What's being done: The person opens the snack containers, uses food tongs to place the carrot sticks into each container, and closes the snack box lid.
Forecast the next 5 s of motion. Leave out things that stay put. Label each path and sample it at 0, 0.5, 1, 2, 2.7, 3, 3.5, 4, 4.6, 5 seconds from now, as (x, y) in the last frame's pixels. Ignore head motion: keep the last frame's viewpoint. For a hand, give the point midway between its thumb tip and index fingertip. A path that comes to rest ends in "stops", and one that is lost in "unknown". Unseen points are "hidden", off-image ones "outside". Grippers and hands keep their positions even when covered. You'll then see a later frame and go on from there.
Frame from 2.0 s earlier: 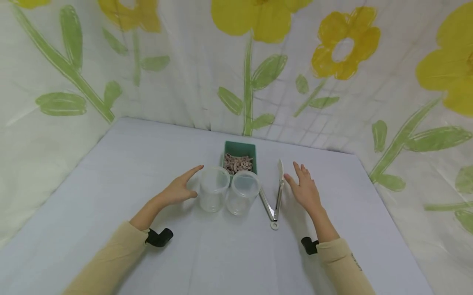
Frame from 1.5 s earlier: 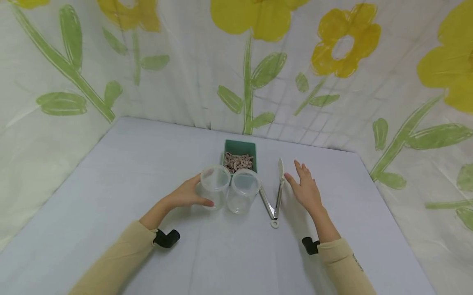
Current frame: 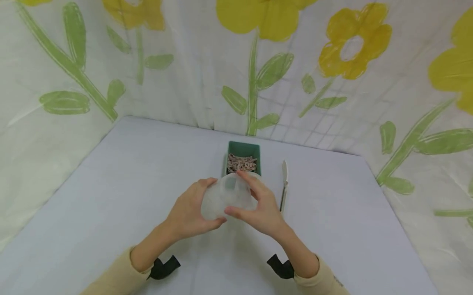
clear plastic jar: (219, 202) (221, 208) (223, 216) (217, 229) (213, 212) (212, 221) (215, 235) (216, 246) (216, 216) (210, 193)
clear round lid: (236, 193) (237, 199) (239, 206) (228, 221) (234, 207) (230, 217) (228, 228) (232, 236) (252, 212) (269, 195)
left hand: (217, 199) (220, 205) (223, 215) (218, 231) (212, 212) (213, 220) (216, 233) (217, 240) (216, 218) (208, 191)
right hand: (228, 189) (224, 188) (223, 199) (221, 213) (223, 203) (220, 212) (217, 227) (222, 238) (245, 208) (261, 191)

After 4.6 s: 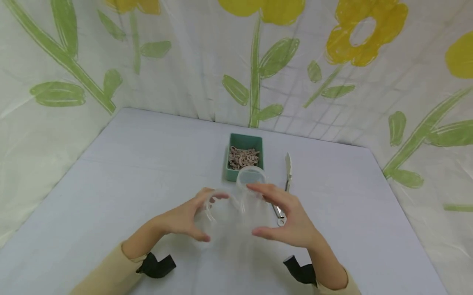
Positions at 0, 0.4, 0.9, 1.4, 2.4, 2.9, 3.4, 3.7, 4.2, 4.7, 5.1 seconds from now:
clear plastic jar: (217, 213) (211, 188) (211, 181) (215, 184) stops
clear round lid: (255, 211) (273, 192) (266, 194) (248, 203) (213, 232) (210, 233) stops
left hand: (217, 214) (209, 187) (208, 179) (213, 181) (213, 181) (213, 181) (213, 181) (213, 181) (213, 182) (210, 185) (201, 182)
right hand: (248, 206) (264, 188) (259, 192) (239, 202) (206, 230) (204, 230) (202, 228) (202, 227) (202, 211) (244, 176) (249, 178)

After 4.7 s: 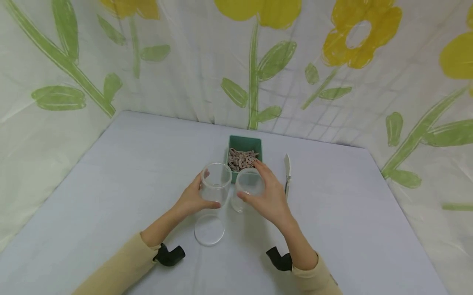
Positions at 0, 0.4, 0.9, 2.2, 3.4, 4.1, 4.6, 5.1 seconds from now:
clear plastic jar: (247, 192) (248, 192) (256, 191) (224, 216) (223, 243) (217, 218) (218, 225) (219, 251)
clear round lid: (251, 182) (251, 182) (261, 181) (244, 209) (247, 231) (239, 211) (239, 219) (243, 236)
left hand: (210, 186) (201, 183) (191, 171) (224, 218) (226, 241) (218, 217) (220, 225) (224, 249)
right hand: (243, 177) (248, 179) (260, 178) (240, 205) (238, 228) (237, 209) (238, 217) (242, 235)

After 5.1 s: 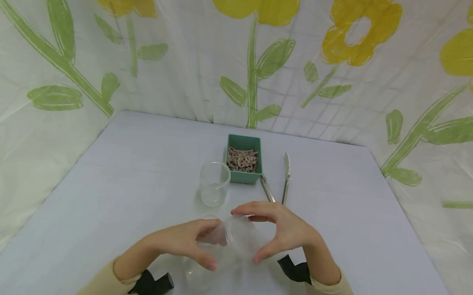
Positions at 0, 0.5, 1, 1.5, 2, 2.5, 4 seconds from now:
clear plastic jar: (218, 252) (229, 256) (238, 251) (249, 208) (250, 194) (251, 190) (249, 188)
clear round lid: (242, 236) (251, 245) (269, 228) (280, 195) (279, 206) (261, 234) (247, 230)
left hand: (223, 249) (233, 259) (238, 257) (246, 208) (247, 193) (246, 192) (224, 211)
right hand: (241, 235) (249, 247) (265, 226) (278, 195) (273, 203) (253, 232) (243, 228)

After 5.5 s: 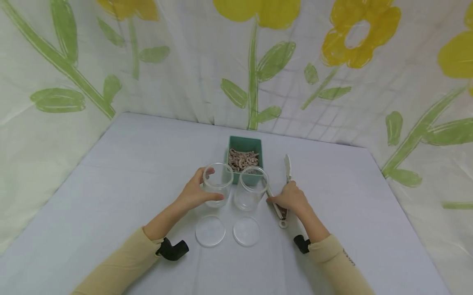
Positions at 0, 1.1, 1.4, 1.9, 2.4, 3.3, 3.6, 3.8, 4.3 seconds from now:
metal tongs with white tips: (280, 195) (305, 166) (302, 154) (286, 152) (277, 152) (274, 162) (276, 162) (276, 163) (281, 161)
right hand: (278, 195) (306, 172) (302, 158) (281, 155) (271, 161) (269, 164) (270, 167) (271, 167) (278, 165)

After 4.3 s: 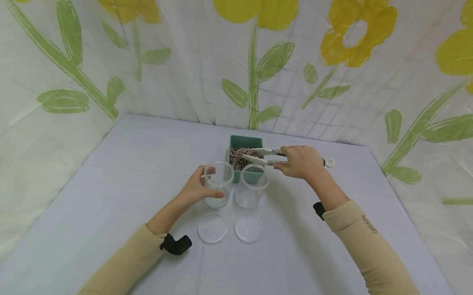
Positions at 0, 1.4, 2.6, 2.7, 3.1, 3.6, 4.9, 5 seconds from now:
metal tongs with white tips: (281, 158) (276, 163) (279, 146) (274, 148) (265, 150) (266, 153) stops
small bunch of brownish snack sticks: (242, 156) (232, 157) (215, 187) (215, 188) (216, 183) stops
right hand: (278, 163) (273, 168) (275, 148) (271, 150) (261, 156) (261, 157) (263, 162) (263, 162)

